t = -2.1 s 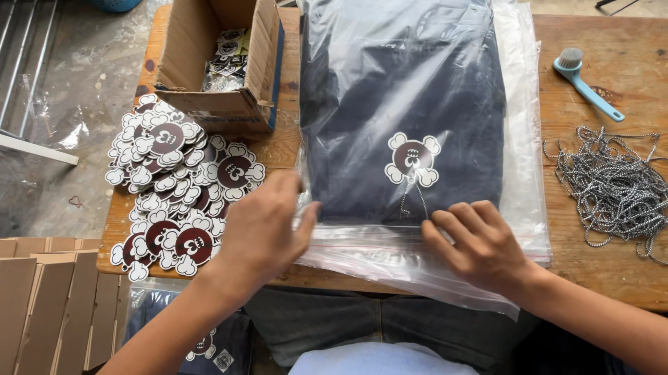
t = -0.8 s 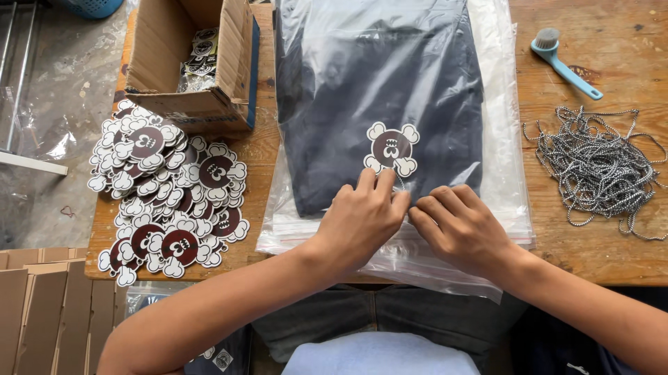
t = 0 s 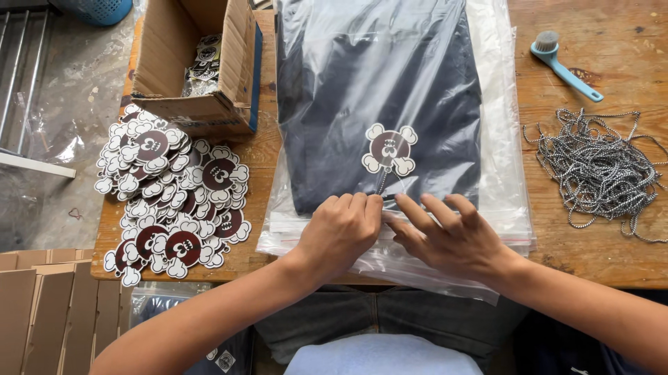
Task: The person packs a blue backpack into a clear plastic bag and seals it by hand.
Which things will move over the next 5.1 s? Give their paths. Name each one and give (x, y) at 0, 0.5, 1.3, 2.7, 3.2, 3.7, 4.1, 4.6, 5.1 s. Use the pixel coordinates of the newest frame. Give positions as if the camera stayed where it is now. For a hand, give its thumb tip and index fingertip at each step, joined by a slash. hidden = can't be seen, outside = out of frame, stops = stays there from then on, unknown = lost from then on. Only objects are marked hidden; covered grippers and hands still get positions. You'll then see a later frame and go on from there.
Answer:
left hand: (364, 209)/(366, 209) (349, 216)/(359, 199) (354, 201)/(346, 209) (368, 205)/(365, 211) (365, 202)/(364, 209) (366, 203)/(365, 211) (366, 205)/(368, 209) (364, 203)/(370, 202) (361, 203)/(364, 204)
right hand: (397, 232)/(390, 210) (401, 207)/(402, 202) (398, 212)/(392, 199) (381, 207)/(390, 206) (380, 205)/(393, 206) (380, 206)/(388, 207) (381, 205)/(392, 206) (396, 202)/(403, 206) (397, 206)/(408, 207)

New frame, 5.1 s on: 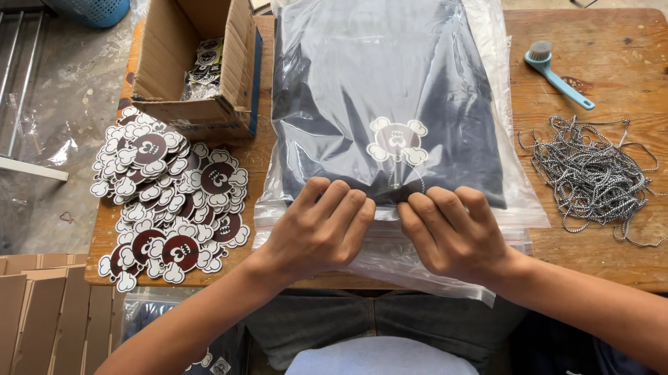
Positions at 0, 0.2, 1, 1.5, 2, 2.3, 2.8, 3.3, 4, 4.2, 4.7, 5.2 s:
left hand: (362, 208)/(364, 209) (363, 209)/(365, 210) (362, 212)/(364, 212) (359, 208)/(361, 211) (359, 210)/(358, 213) (352, 212)/(352, 216) (349, 211)/(347, 216) (349, 209)/(348, 215) (340, 207)/(337, 211) (329, 205)/(325, 210) stops
right hand: (397, 211)/(407, 212) (398, 208)/(413, 211) (415, 206)/(424, 212) (428, 210)/(437, 213) (438, 212)/(445, 215) (442, 214)/(451, 218) (453, 218)/(458, 221) (468, 219)/(472, 223) (488, 226)/(497, 224) (506, 239)/(511, 224) (517, 239)/(516, 231) (532, 238)/(524, 229)

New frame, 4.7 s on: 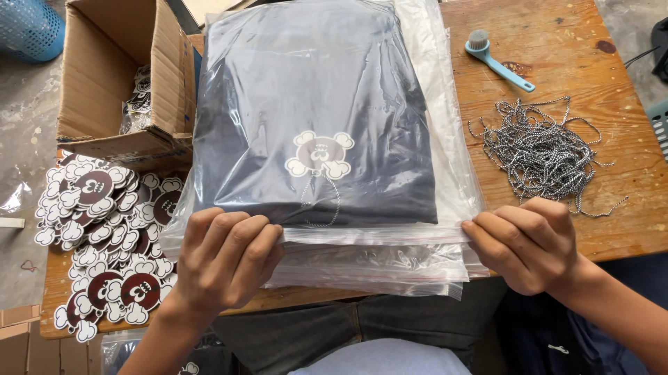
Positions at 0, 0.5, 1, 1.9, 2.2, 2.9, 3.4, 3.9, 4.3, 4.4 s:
clear zip bag containing navy backpack: (312, 121) (314, 120) (319, 120) (326, 121) (330, 121) (330, 125) stops
left hand: (276, 231)/(274, 231) (278, 228)/(277, 232) (289, 230)/(288, 233) (306, 232)/(304, 238) (308, 234)/(308, 239) (312, 238)/(312, 240) (313, 239)/(315, 240) (318, 241)/(320, 241) stops
right hand: (469, 233)/(468, 224) (483, 230)/(475, 222) (465, 232)/(464, 226) (444, 229)/(448, 224) (445, 228)/(452, 221) (431, 231)/(438, 225) (422, 233)/(427, 225) (415, 239)/(419, 229) (406, 235)/(411, 228) (407, 235)/(410, 228)

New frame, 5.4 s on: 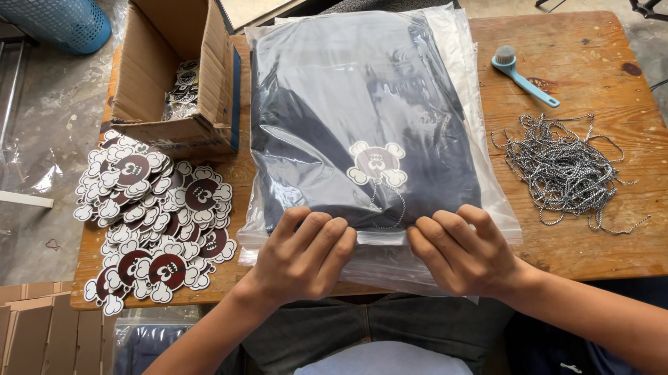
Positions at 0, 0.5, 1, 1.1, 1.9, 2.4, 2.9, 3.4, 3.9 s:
clear zip bag containing navy backpack: (362, 128) (364, 130) (366, 131) (366, 131) (358, 133) stops
left hand: (355, 241)/(353, 235) (358, 240)/(354, 237) (359, 242)/(356, 240) (358, 244)/(356, 241) (339, 244)/(343, 250) (367, 247)/(361, 254) (369, 246)/(364, 243) (369, 241)/(363, 235) (367, 238)/(364, 234)
right hand: (406, 231)/(413, 234) (395, 237)/(403, 234) (393, 244)/(398, 237) (395, 242)/(396, 238) (386, 245)/(387, 246) (376, 242)/(388, 245) (387, 244)/(382, 251) (397, 251)/(389, 251) (394, 254)/(386, 252)

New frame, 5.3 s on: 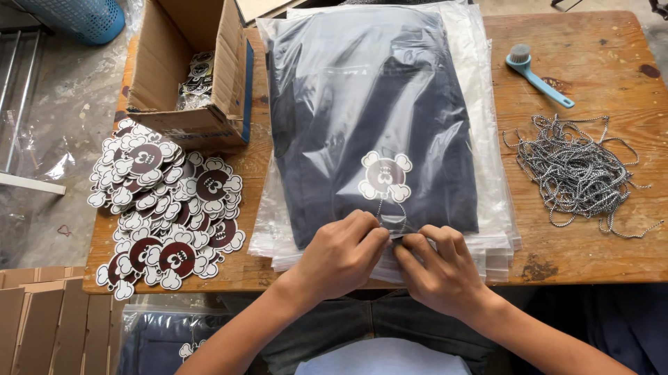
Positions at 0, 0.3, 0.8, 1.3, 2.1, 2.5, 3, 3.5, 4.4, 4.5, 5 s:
clear zip bag containing navy backpack: (373, 129) (371, 131) (354, 128) (368, 126) (354, 137) (360, 144) (362, 135) (366, 139) stops
small square logo sticker: hidden hidden hidden hidden hidden (170, 27) (409, 167) (417, 273) (402, 250) (401, 251) (396, 248)
left hand: (395, 240)/(386, 248) (406, 252)/(392, 251) (367, 265)/(379, 268) (368, 238)/(372, 236) (365, 239)/(361, 238) (365, 244)/(356, 229) (387, 251)/(376, 243) (372, 240)/(375, 248) (386, 244)/(378, 254) (384, 244)/(377, 253) (379, 250)/(379, 253)
right hand: (408, 268)/(412, 262) (354, 192)/(378, 195) (213, 61)/(227, 62) (210, 69)/(213, 63) (186, 45)/(189, 40) outside (440, 273)/(428, 205) (404, 321)/(406, 264) (389, 265)/(401, 258) (390, 267)/(399, 256) (389, 259)/(411, 270)

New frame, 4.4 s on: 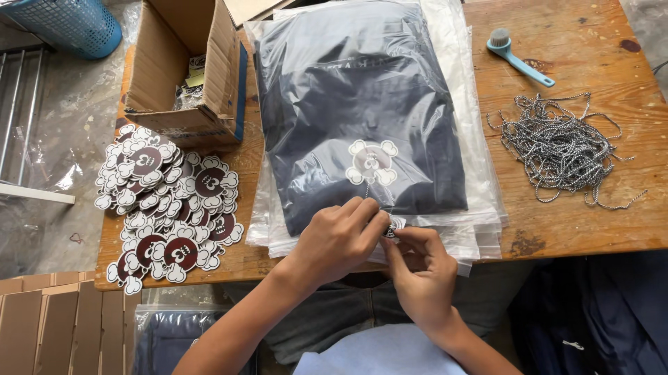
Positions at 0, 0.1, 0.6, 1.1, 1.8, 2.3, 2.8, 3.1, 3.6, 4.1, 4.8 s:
small square logo sticker: (394, 226) (392, 227) (388, 225) (386, 217) (382, 213) (380, 209) (382, 211) (382, 213) (390, 203) stops
right hand: (383, 244)/(395, 236) (385, 245)/(393, 235) (383, 238)/(405, 247) (392, 231)/(407, 238) (376, 289)/(385, 230) (392, 305)/(390, 233) (400, 298)/(398, 233) (394, 293)/(402, 243) (365, 307)/(385, 244) (371, 272)/(385, 233) (359, 272)/(391, 228)

